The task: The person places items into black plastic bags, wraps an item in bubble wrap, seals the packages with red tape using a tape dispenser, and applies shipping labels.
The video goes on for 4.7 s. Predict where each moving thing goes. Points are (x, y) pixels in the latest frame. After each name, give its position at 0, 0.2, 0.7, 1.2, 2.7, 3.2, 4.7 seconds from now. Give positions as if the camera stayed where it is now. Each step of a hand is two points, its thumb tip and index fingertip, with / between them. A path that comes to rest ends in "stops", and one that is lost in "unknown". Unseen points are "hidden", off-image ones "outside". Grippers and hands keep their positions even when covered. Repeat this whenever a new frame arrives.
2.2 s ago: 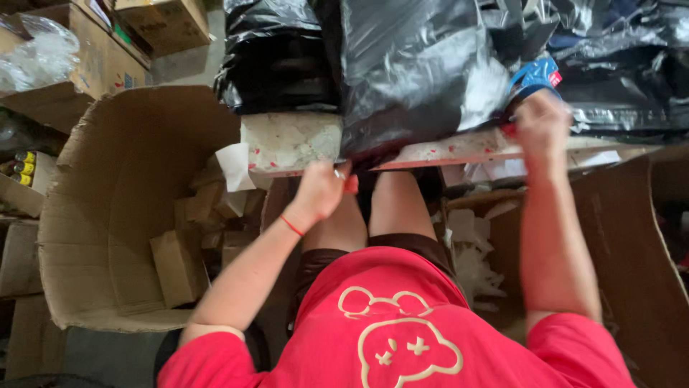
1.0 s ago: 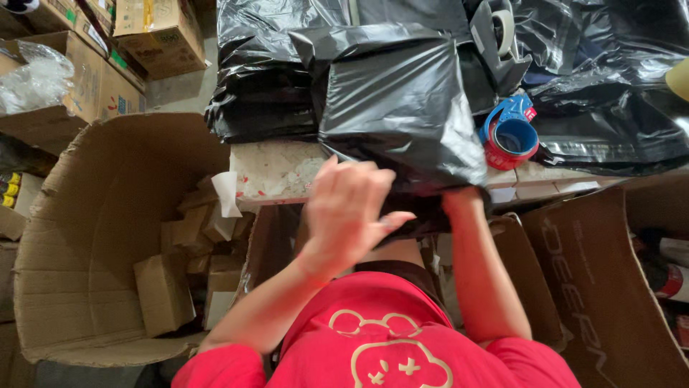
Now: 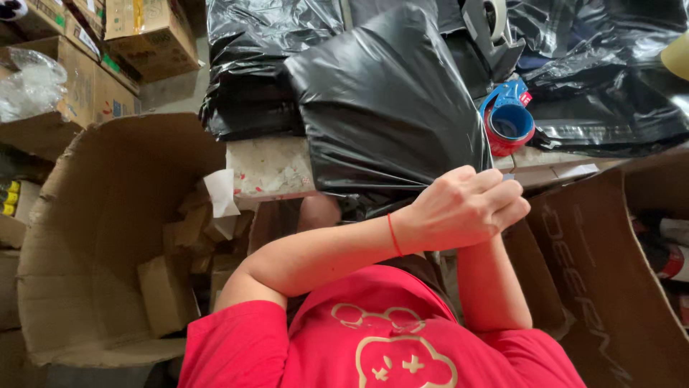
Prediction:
black plastic-wrapped package: (388, 108) (385, 122) (383, 150) (382, 127) (391, 150) (385, 140) (390, 135)
left hand: (506, 210)/(507, 210) (468, 215)/(482, 203) (292, 241)/(295, 205) (299, 213)/(304, 173) (323, 188)/(351, 177) (331, 198)/(361, 176) (341, 205)/(365, 177)
right hand: (451, 155)/(462, 146) (450, 157)/(460, 147) (430, 145)/(441, 131) (417, 134)/(424, 119) (322, 272)/(323, 267) (358, 202)/(346, 195) (337, 244)/(328, 235)

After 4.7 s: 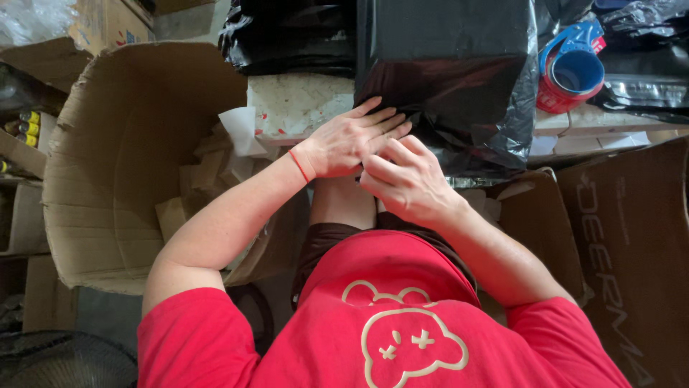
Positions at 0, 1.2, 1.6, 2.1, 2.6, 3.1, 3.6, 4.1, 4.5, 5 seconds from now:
black plastic-wrapped package: (447, 70) (458, 76) (457, 73) (459, 58) (444, 63) (451, 48) (451, 28) (453, 30) (444, 29) (438, 39)
left hand: (378, 154)/(408, 123) (386, 158)/(432, 123) (384, 151)/(429, 117) (387, 146)/(418, 124) (364, 160)/(401, 140) (361, 148)/(392, 132) (353, 140)/(383, 119) (335, 1)/(315, 34) (357, 46)/(351, 66) (362, 60)/(356, 69)
right hand: (376, 193)/(368, 181) (534, 175)/(542, 168) (571, 175)/(576, 188) (563, 231)/(576, 226) (571, 147)/(561, 129) (572, 135)/(554, 108) (589, 124)/(592, 114) (616, 24)/(612, 40) (529, 38)/(523, 54) (507, 62)/(495, 69)

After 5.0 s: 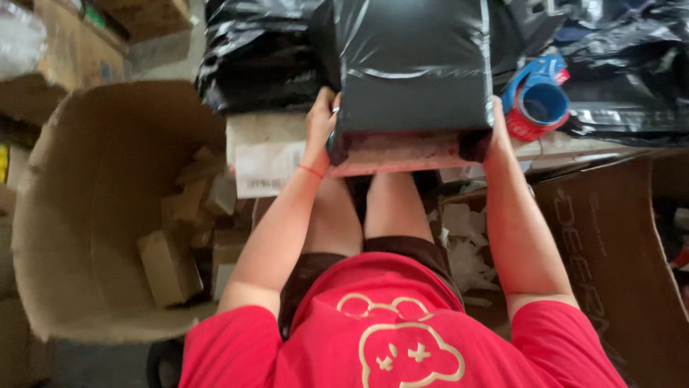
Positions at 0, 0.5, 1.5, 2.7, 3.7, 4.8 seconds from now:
black plastic-wrapped package: (415, 70) (420, 71) (425, 67) (430, 75) (418, 64) (411, 58)
white shipping label: (267, 169) (260, 152) (233, 126) (181, 168) hidden (217, 174)
left hand: (342, 93)/(337, 100) (284, 182)/(286, 149) (235, 151)/(227, 148) (230, 161)/(223, 162) (374, 104)/(339, 68) (421, 84)/(393, 69)
right hand: (481, 90)/(470, 96) (486, 87)/(464, 82) (493, 93)/(474, 85) (493, 97)/(478, 82) (506, 103)/(504, 81) (360, 207)/(360, 199)

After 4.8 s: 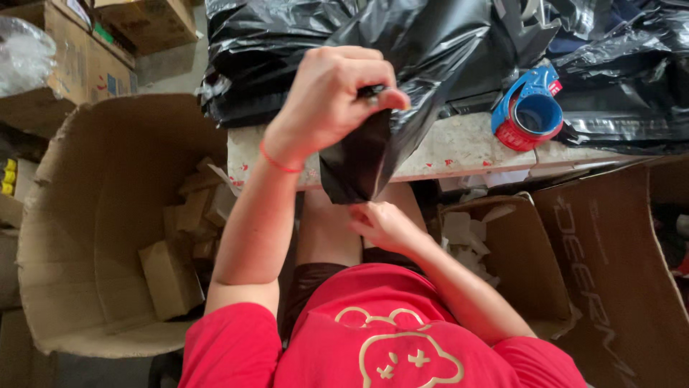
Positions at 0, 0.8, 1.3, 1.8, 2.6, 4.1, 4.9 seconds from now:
black plastic-wrapped package: (404, 75) (387, 78) (374, 83) (344, 84) (344, 99) stops
blue dispenser with red tape: (527, 111) (560, 107) hidden hidden outside (445, 13) (429, 29)
left hand: (412, 103)/(385, 89) (416, 129)/(373, 85) (412, 126)/(381, 93) (408, 116)/(385, 90) (278, 40)/(296, 43) (325, 18)/outside (321, 2)/outside
right hand: (358, 219)/(358, 210) (571, 95)/(577, 77) unknown

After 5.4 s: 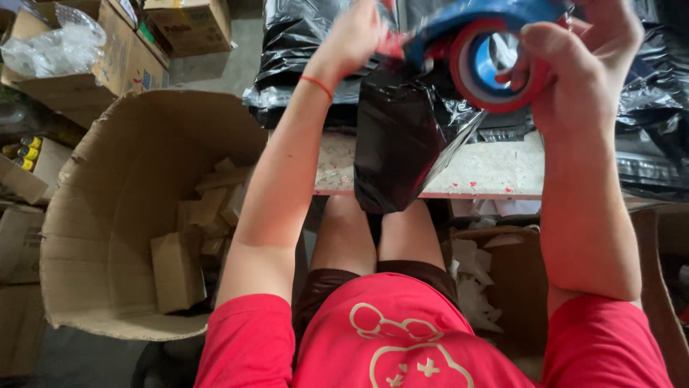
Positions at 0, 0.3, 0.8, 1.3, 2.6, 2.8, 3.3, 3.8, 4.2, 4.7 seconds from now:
black plastic-wrapped package: (420, 108) (420, 108) (437, 104) (453, 91) (374, 77) (367, 91) (354, 83) (379, 88) (372, 83) (402, 83)
blue dispenser with red tape: (490, 52) (490, 66) (486, 59) (602, 158) (464, 161) (481, 113) (424, 68) (462, 50) (440, 88) (505, 179)
left hand: (383, 18)/(380, 17) (381, 92)/(374, 80) (459, 155)/(440, 100) (459, 143)/(436, 94) (273, 53)/(290, 64) (275, 85)/(315, 84) (375, 152)/(342, 95) (402, 145)/(383, 120) (407, 146)/(378, 108) (400, 141)/(437, 96)
right hand: (538, 33)/outside (529, 44)/(535, 12) (532, 21)/(533, 32) (647, 162)/(655, 115) (483, 191)/(503, 162) (506, 149)/(528, 114) (439, 53)/(448, 17) (520, 1)/(514, 5) (449, 59)/(459, 31) (511, 178)/(525, 137)

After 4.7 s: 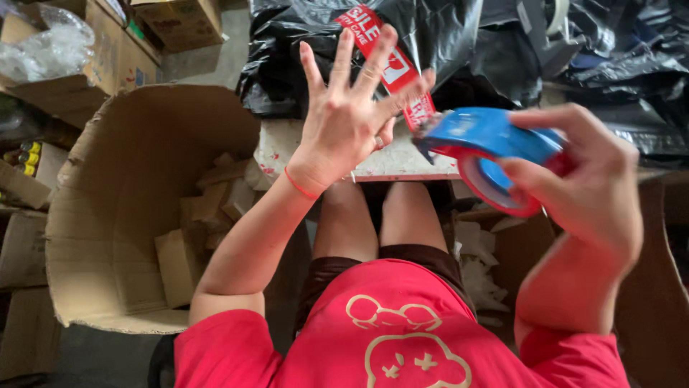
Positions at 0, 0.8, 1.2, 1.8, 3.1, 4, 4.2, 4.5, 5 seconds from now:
black plastic-wrapped package: (388, 59) (376, 57) (426, 141) (442, 95) (443, 62) (438, 44) stops
blue dispenser with red tape: (497, 153) (541, 104) (546, 112) stops
left hand: (391, 121)/(425, 70) (306, 63)/(284, 42) (338, 111)/(335, 94) (323, 94)/(353, 106) (380, 58)/(382, 50) (417, 108)/(391, 51) (413, 107)/(392, 54) (411, 102)/(391, 53) (412, 100)/(399, 54)
right hand: (503, 152)/(517, 108) (498, 121)/(518, 93) (500, 101)/(495, 95) (469, 145)/(480, 131) (357, 140)/(367, 76) (608, 2)/(609, 6) (582, 23)/(575, 36) (591, 15)/(589, 27) (589, 54)/(608, 51)

